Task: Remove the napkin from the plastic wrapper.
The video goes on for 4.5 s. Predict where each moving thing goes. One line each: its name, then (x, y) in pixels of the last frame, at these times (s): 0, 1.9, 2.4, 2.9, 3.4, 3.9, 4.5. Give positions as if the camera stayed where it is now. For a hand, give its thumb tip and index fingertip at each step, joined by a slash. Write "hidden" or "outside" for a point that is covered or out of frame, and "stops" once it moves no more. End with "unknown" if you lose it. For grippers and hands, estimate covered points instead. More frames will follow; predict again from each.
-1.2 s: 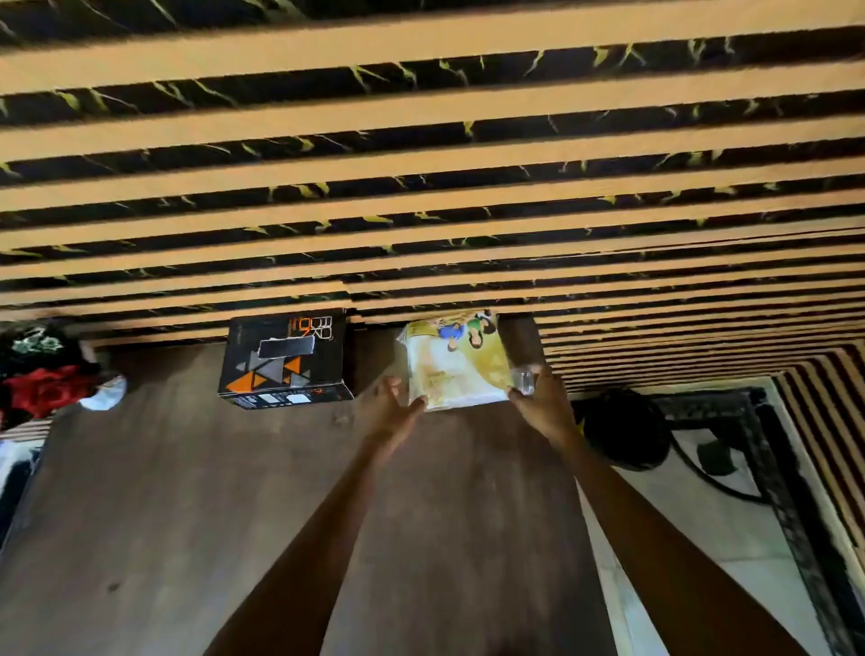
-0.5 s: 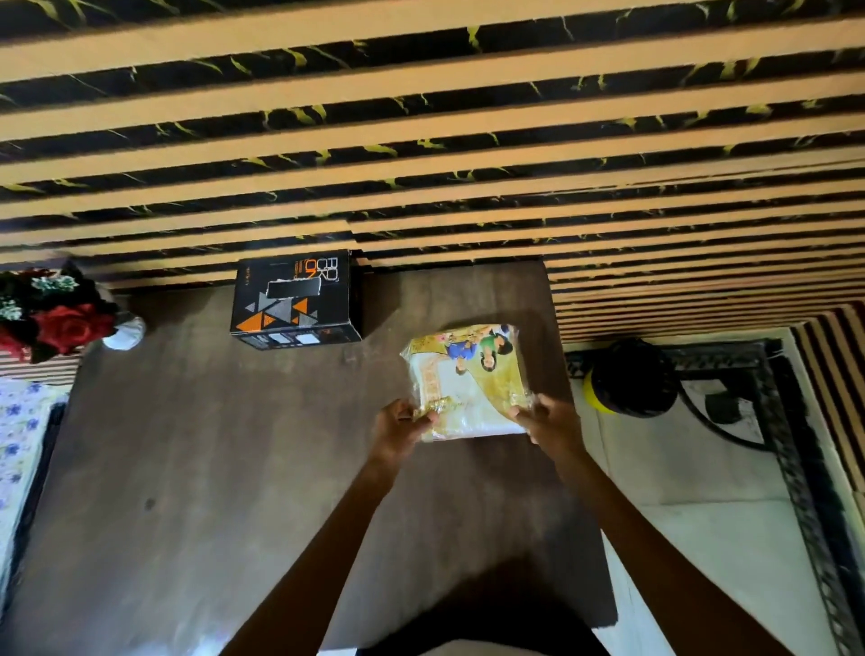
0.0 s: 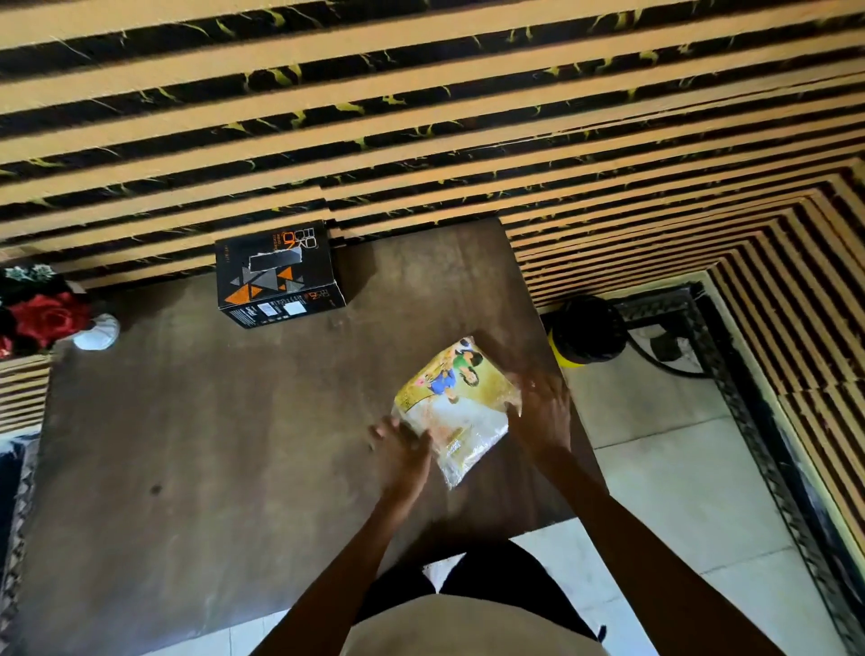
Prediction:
clear and yellow printed plastic wrapper: (457, 406) (469, 402) (469, 395) (473, 394) (478, 399) stops
stack of white napkins with orange border: (457, 410) (465, 402) (463, 396) (465, 394) (465, 402) (467, 406) (472, 407)
left hand: (431, 434)/(404, 425) (514, 424)/(508, 431) (507, 413)/(500, 418) (511, 408)/(509, 422) (417, 402)/(418, 416) (412, 409)/(417, 409) (412, 412)/(417, 412)

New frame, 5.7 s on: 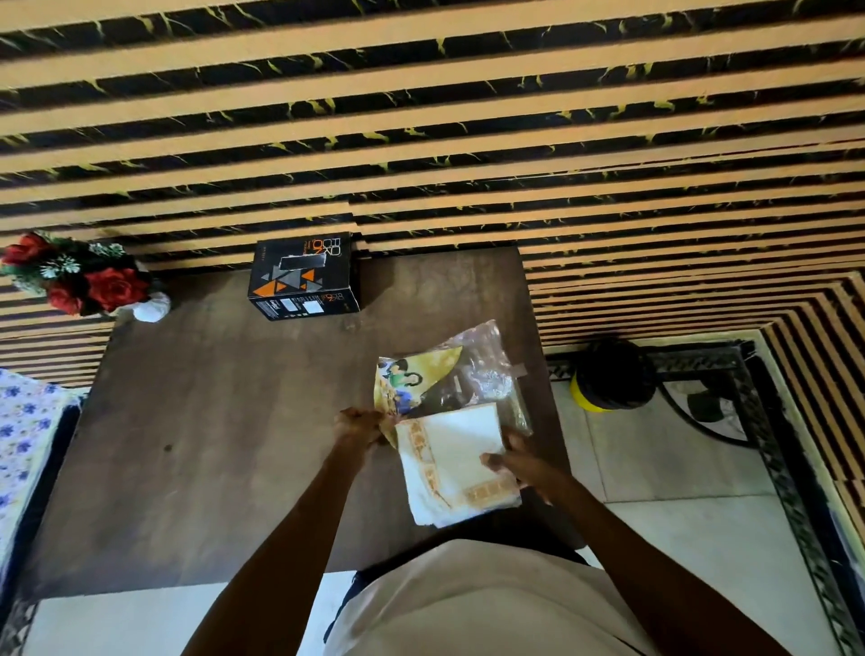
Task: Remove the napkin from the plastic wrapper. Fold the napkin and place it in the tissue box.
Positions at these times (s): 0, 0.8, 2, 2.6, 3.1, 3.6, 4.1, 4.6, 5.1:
clear and yellow printed plastic wrapper: (449, 381) (466, 376) stops
stack of white napkins with orange border: (457, 464) (463, 475) (474, 474) stops
black tissue box with orange triangles: (304, 276) (304, 276) (298, 294) (273, 398) (251, 412) (253, 413) (259, 416) stops
left hand: (384, 417)/(382, 420) (397, 389)/(399, 389) (271, 309)/(253, 302) (231, 427)/(210, 408) (290, 448)/(283, 373) (290, 444)/(286, 376) (288, 448)/(284, 380) (290, 445)/(288, 383) (321, 458)/(329, 380)
right hand: (477, 458)/(485, 442) (482, 454)/(502, 438) (320, 304)/(344, 288) (303, 443)/(321, 403) (275, 463)/(309, 367) (295, 461)/(312, 372) (341, 438)/(356, 420) (302, 458)/(325, 400) (385, 434)/(402, 408)

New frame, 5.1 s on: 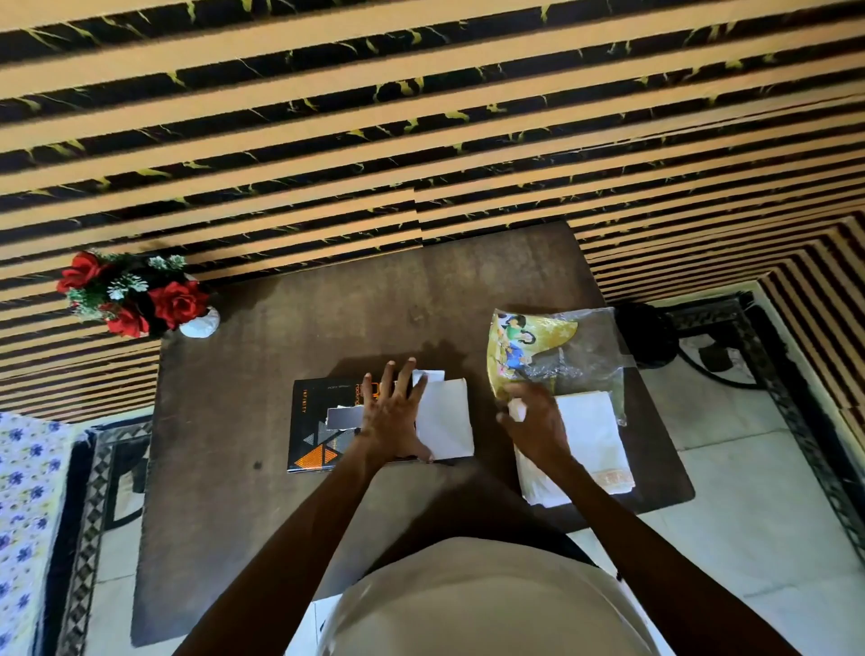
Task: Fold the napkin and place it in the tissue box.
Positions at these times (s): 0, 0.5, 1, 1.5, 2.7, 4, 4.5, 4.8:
stack of white napkins with orange border: (578, 448) (558, 445) (545, 445) (521, 443) (458, 409) (465, 422) stops
left hand: (435, 450)/(423, 372) (436, 459)/(421, 371) (434, 463)/(419, 379) (429, 458)/(416, 370) (427, 446)/(415, 369) (435, 454)/(422, 380) (445, 417)/(426, 416) (430, 439)/(428, 403)
right hand: (497, 417)/(508, 389) (559, 441)/(619, 431) (564, 449)/(560, 441) (552, 444)/(544, 434) (488, 398)/(479, 394) (474, 420)/(479, 401) (469, 409)/(479, 387) (483, 412)/(491, 386)

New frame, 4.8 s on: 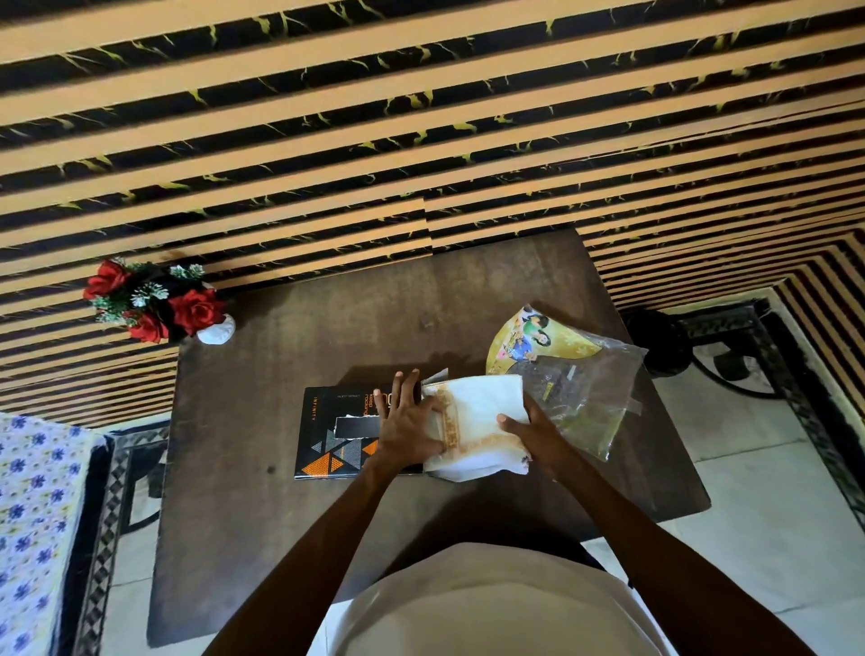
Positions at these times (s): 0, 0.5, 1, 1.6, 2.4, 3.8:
stack of white napkins with orange border: (476, 426) (467, 428) (460, 427) (455, 430) (458, 431) (437, 425)
left hand: (444, 445)/(442, 410) (436, 435)/(435, 396) (426, 422)/(419, 409) (433, 438)/(433, 407) (425, 440)/(423, 419) (346, 440)/(306, 420)
right hand: (496, 419)/(504, 393) (491, 428)/(488, 390) (487, 399)/(467, 403) (453, 437)/(461, 422) (461, 481)/(481, 465) (434, 449)/(431, 424)

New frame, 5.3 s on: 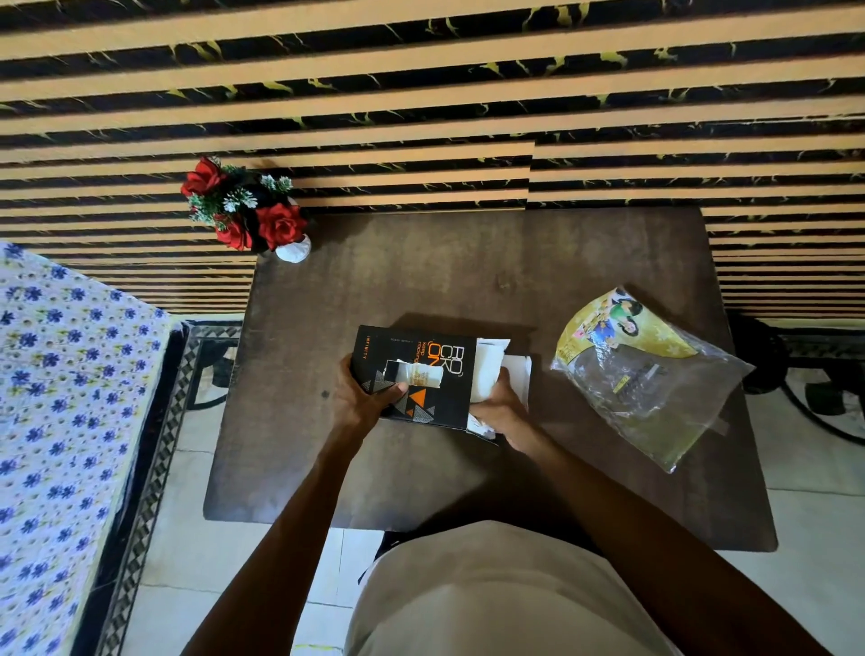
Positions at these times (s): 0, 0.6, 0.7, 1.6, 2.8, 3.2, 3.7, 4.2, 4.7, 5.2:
stack of white napkins with orange border: (482, 381) (427, 379) (425, 379) (426, 382) (427, 381) (429, 382) (426, 384) (423, 383) (432, 391) (432, 391)
black tissue box with orange triangles: (412, 377) (416, 380) (417, 380) (421, 383) (426, 388) (427, 387) (423, 388) (426, 388) (429, 389) (431, 395)
left hand: (406, 388)/(366, 359) (407, 391)/(368, 359) (407, 391)/(367, 359) (413, 390)/(370, 358) (410, 398)/(378, 359) (414, 396)/(376, 360) (410, 398)/(376, 359) (415, 398)/(380, 359) (413, 400)/(380, 363) (414, 405)/(382, 369)
right hand: (459, 408)/(483, 375) (458, 421)/(475, 382) (462, 405)/(471, 372) (492, 431)/(473, 413) (471, 439)/(458, 431) (487, 421)/(471, 397) (479, 430)/(459, 410) (488, 454)/(465, 426) (525, 432)/(559, 403) (514, 438)/(549, 375)

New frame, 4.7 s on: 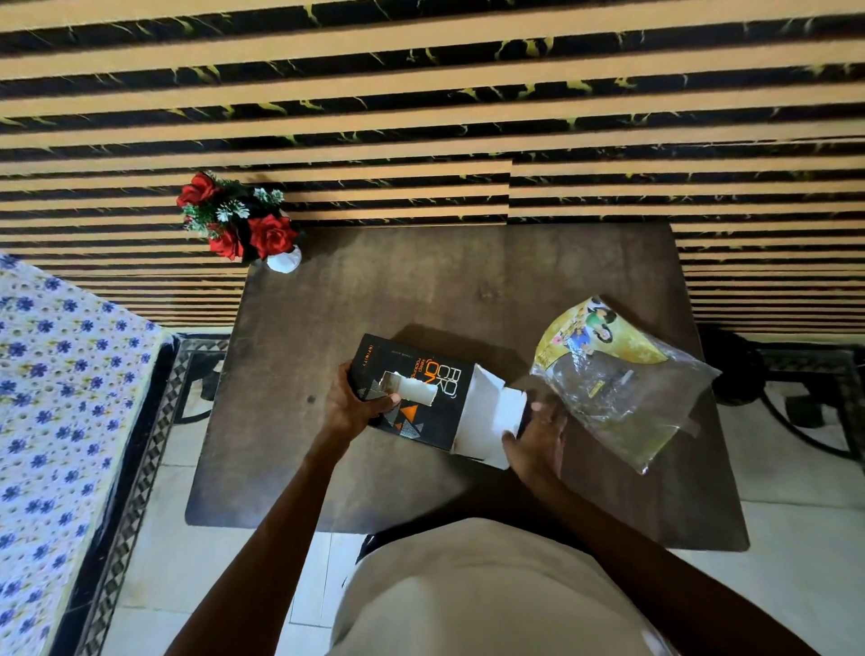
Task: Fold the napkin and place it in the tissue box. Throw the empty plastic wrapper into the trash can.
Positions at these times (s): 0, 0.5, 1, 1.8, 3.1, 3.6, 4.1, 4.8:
clear and yellow printed plastic wrapper: (623, 380) (623, 380) (623, 380) (623, 380) (623, 380) (623, 380) (623, 380) (658, 426)
stack of white napkins with orange border: (415, 391) (415, 391) (415, 391) (415, 391) (449, 273) (448, 226) stops
black tissue box with orange triangles: (411, 392) (412, 398) (408, 398) (409, 393) (444, 284) (444, 238) stops
left hand: (395, 402)/(364, 367) (396, 407)/(365, 373) (480, 463)/(462, 389) (464, 400)/(476, 379) (404, 275)/(399, 264) (412, 224)/(409, 225) (427, 259)/(415, 245) (623, 400)/(618, 384)
right hand: (504, 434)/(537, 406) (493, 439)/(527, 379) (479, 409)/(479, 413) (482, 411)/(488, 403) (467, 294)/(492, 287) (469, 244)/(488, 235) (514, 275)/(516, 266) (661, 410)/(679, 350)

